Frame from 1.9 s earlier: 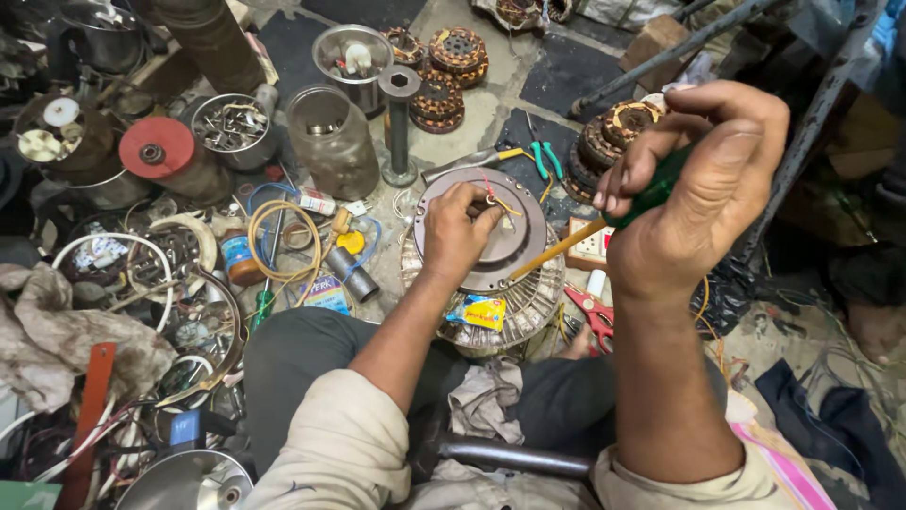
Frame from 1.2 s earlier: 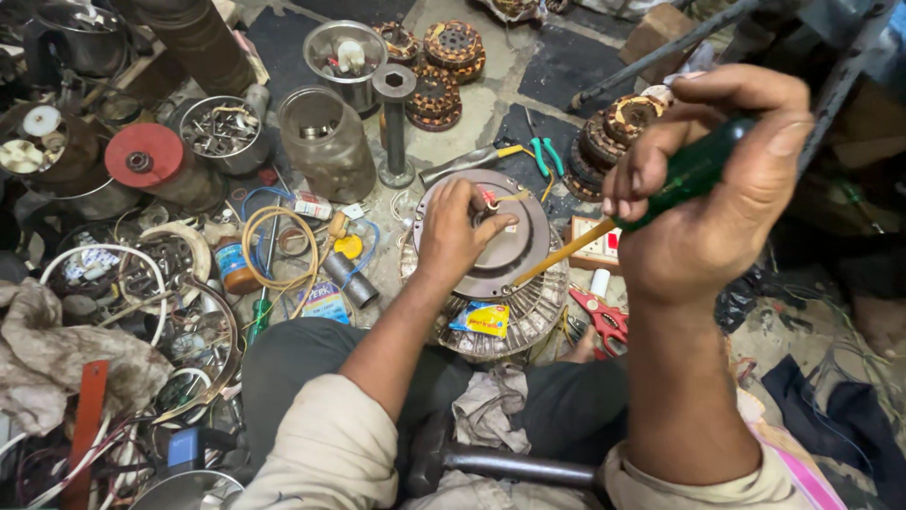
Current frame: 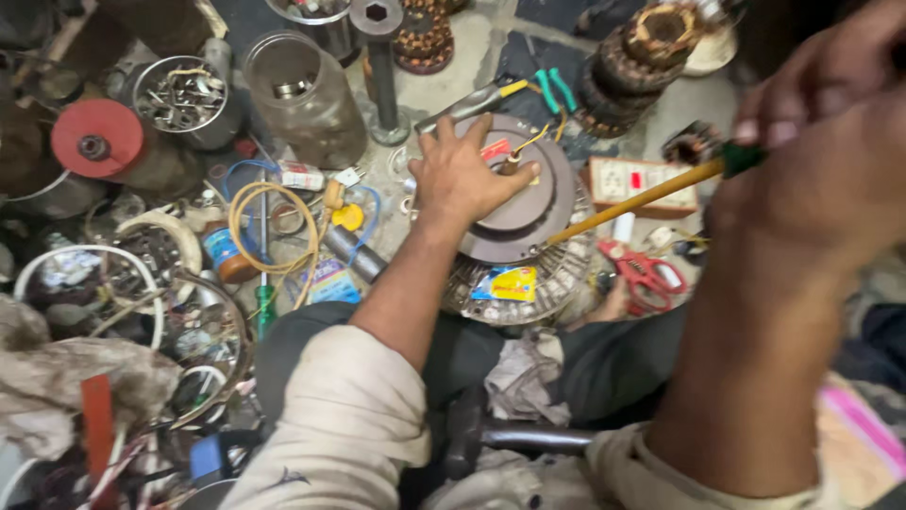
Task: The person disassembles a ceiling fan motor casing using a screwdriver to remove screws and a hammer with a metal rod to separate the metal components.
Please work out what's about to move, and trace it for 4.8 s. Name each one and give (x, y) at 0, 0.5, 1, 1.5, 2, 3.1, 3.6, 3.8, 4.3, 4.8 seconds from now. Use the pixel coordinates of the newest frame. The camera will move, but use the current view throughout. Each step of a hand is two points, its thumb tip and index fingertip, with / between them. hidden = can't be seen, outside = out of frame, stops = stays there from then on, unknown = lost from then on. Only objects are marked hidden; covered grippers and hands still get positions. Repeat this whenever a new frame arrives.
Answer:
round brown fan motor casing: (503, 188) (496, 188) (504, 201) (498, 194) (511, 197) (424, 270) (280, 390) (255, 399) (247, 381) (257, 376)
screwdriver with green handle and yellow shaft: (715, 166) (731, 195) (582, 392) (563, 363) (549, 362) stops
left hand: (533, 177)/(485, 117) (526, 174)/(501, 155) (523, 184)/(510, 160) (518, 175)/(503, 160) (544, 181)/(495, 118) (370, 248)/(366, 204) (277, 363)/(218, 305) (242, 372)/(199, 318) (231, 352)/(201, 299) (222, 357)/(206, 298)
right hand: outside/(840, 62) outside/(776, 135) (521, 459)/(524, 424) (511, 431)/(508, 401) (532, 460)/(537, 426) (444, 374)/(488, 261) (368, 393)/(353, 371) (386, 281)/(372, 278) (410, 195)/(404, 181) (382, 41)/outside

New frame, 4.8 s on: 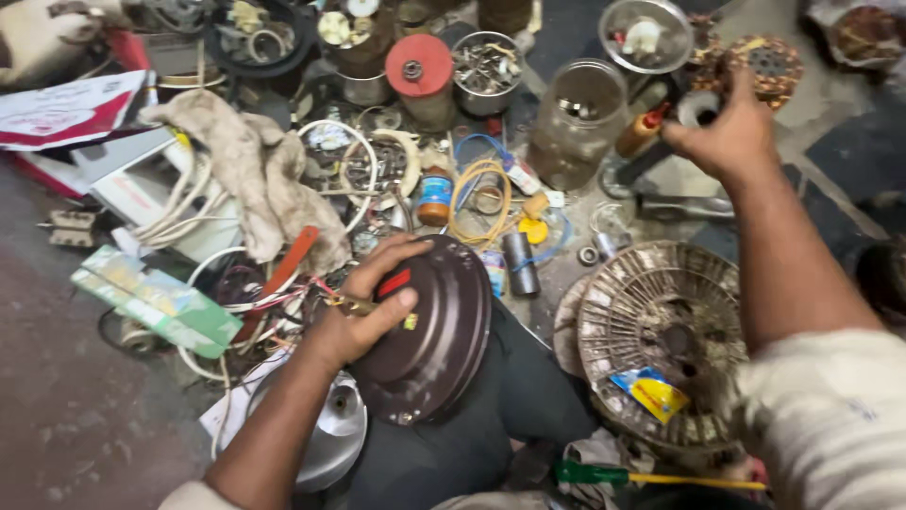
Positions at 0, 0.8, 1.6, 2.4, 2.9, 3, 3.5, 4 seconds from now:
round brown fan motor casing: (420, 329) (441, 346) (437, 357) (444, 353) (437, 350) (435, 350) (438, 353) (430, 338)
thick metal rod with flanged ends: (654, 150) (662, 430) (631, 369) (561, 358) (558, 359) (559, 358) (559, 358) (583, 413)
left hand: (412, 299)/(423, 246) (460, 327)/(448, 262) (453, 330)/(438, 265) (449, 360)/(467, 332) (467, 362)/(448, 339) (475, 362)/(436, 332) (449, 370)/(463, 344) (447, 307)/(417, 249)
right hand: (664, 127)/(718, 84) (632, 455)/(628, 407) (603, 370)/(634, 317) (516, 357)/(534, 341) (513, 358)/(529, 337) (512, 360)/(528, 339) (512, 361)/(529, 342) (562, 408)/(576, 378)

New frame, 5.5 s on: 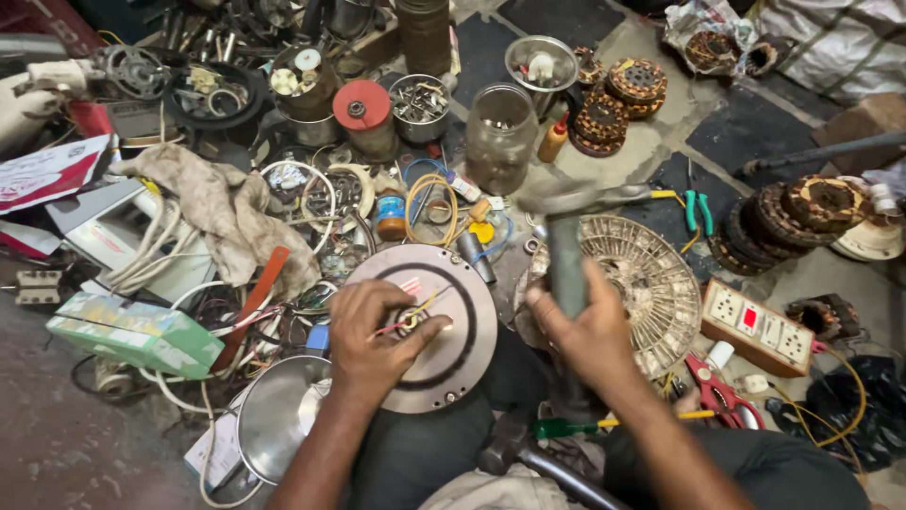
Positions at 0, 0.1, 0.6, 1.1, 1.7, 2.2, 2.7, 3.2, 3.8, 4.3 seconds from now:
round brown fan motor casing: (416, 327) (415, 332) (416, 333) (420, 334) (402, 302) (402, 300) (420, 321) (423, 324) stops
screwdriver with green handle and yellow shaft: (606, 424) (606, 424) (606, 424) (606, 424) (606, 424) (606, 424) (606, 424) (637, 440) (770, 400) (688, 344)
thick metal rod with flanged ends: (569, 300) (538, 322) (524, 325) (522, 293) (576, 332) (581, 325) (645, 304) (639, 321) stops
left hand: (443, 323)/(406, 302) (444, 332)/(413, 319) (431, 335)/(422, 309) (433, 315)/(419, 300) (376, 267)/(392, 248) (379, 265)/(394, 245) (425, 308)/(404, 251) (435, 314)/(404, 252) (436, 308)/(394, 263) (439, 314)/(405, 266)
right hand: (531, 292)/(552, 277) (499, 316)/(512, 300) (488, 322)/(504, 306) (487, 290)/(510, 273) (536, 307)/(542, 303) (544, 301)/(553, 294) (624, 300)/(642, 268) (565, 456)/(556, 435) (775, 362)/(803, 340) (733, 293)/(728, 277)

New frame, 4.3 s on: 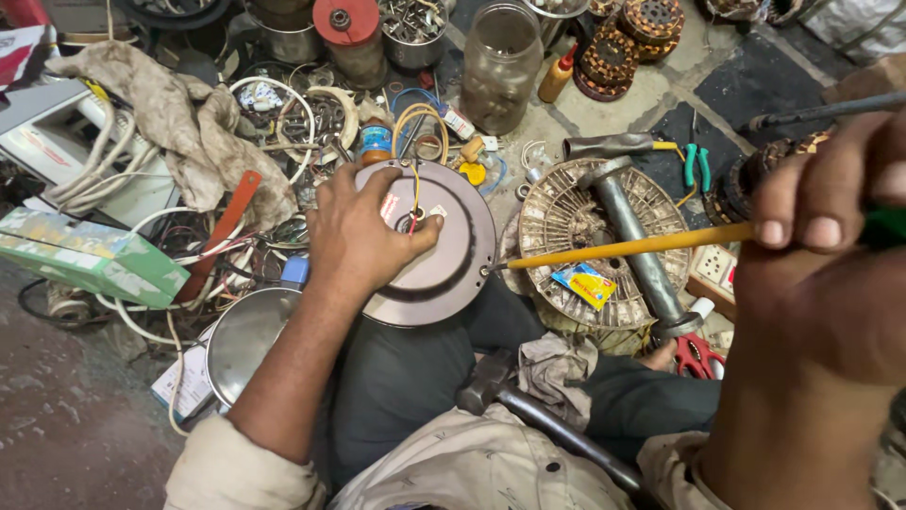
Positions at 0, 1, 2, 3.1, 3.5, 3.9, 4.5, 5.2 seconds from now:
round brown fan motor casing: (418, 242) (416, 241) (415, 232) (420, 227) (419, 220) (405, 193) (412, 199) (423, 224)
screwdriver with green handle and yellow shaft: (750, 231) (650, 239) (663, 248) (500, 358) stops
thick metal rod with flanged ends: (637, 245) (637, 245) (637, 245) (637, 245) (637, 245) (648, 239) (668, 251) (649, 261)
left hand: (432, 229)/(396, 174) (440, 238)/(406, 175) (446, 238)/(431, 209) (441, 213)/(428, 177) (442, 187)/(405, 152) (406, 139)/(404, 146) (412, 156)/(389, 147) (435, 199)/(385, 151)
right hand: (790, 187)/(782, 174) outside/(793, 206) outside/(741, 271) (466, 284)/(476, 249) (482, 230)/(485, 198) (609, 224)/(639, 195) (615, 222)/(631, 199) (586, 253)/(639, 195)

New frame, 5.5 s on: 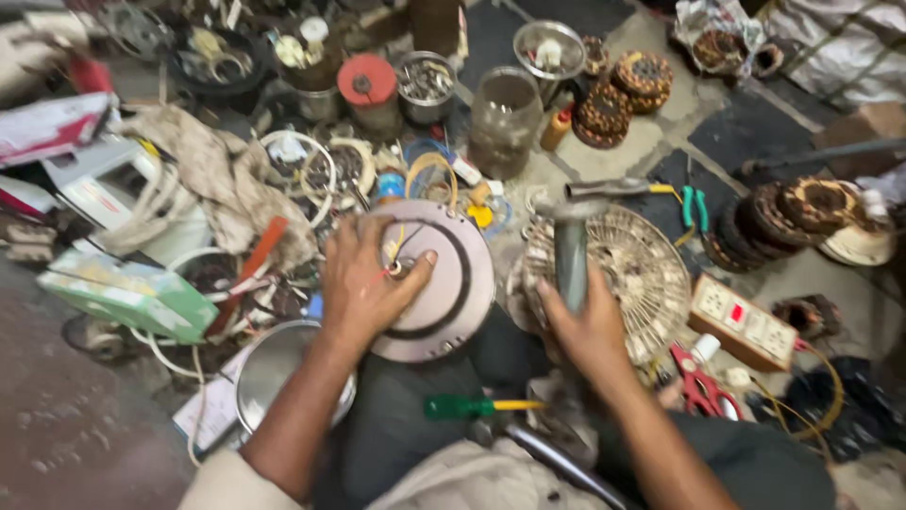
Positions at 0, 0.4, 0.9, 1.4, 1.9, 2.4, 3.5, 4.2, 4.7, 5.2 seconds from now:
round brown fan motor casing: (420, 279) (410, 287) (409, 286) (413, 289) (416, 258) (433, 277) (412, 285) stops
thick metal rod with flanged ends: (575, 300) (509, 302) (509, 296) (507, 274) (562, 318) (569, 387) (516, 309) (515, 308) (551, 300) (513, 316)
left hand: (435, 267)/(390, 222) (434, 280)/(409, 261) (423, 282)/(423, 258) (444, 280)/(411, 235) (418, 210)/(408, 212) (444, 243)/(387, 218) (423, 275)/(418, 250) (424, 292)/(417, 245) (421, 279)/(417, 252) (432, 280)/(397, 268)
right hand: (540, 296)/(564, 274) (474, 282)/(487, 272) (475, 278)/(492, 271) (471, 257)/(490, 245) (534, 299)/(539, 278) (533, 368)/(554, 317) (483, 289)/(499, 277) (482, 289)/(497, 272) (524, 297)/(547, 283) (483, 287)/(498, 283)

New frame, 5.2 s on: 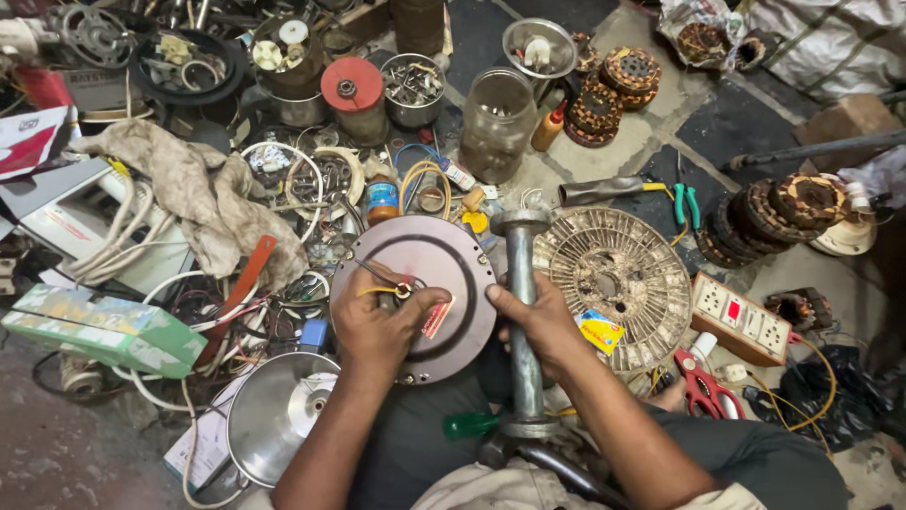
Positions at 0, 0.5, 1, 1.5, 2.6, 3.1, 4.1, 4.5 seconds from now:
round brown fan motor casing: (413, 299) (415, 302) (413, 303) (420, 307) (424, 286) (417, 291) (411, 302) (443, 301)
thick metal rod with flanged ends: (524, 323) (527, 315) (527, 316) (533, 263) (526, 224) (517, 201) (527, 177) (527, 177)
left hand: (440, 290)/(402, 280) (430, 311)/(416, 260) (430, 287)/(408, 278) (430, 305)/(420, 289) (441, 307)/(437, 263) (449, 307)/(410, 283) (341, 260)/(354, 247) (396, 242)/(396, 225)
right hand: (490, 292)/(503, 287) (489, 290)/(503, 279) (486, 294)/(498, 281) (528, 238)/(537, 212) (534, 183)/(528, 187) (538, 211)/(524, 210) (374, 298)/(405, 277) (467, 218)/(454, 242)

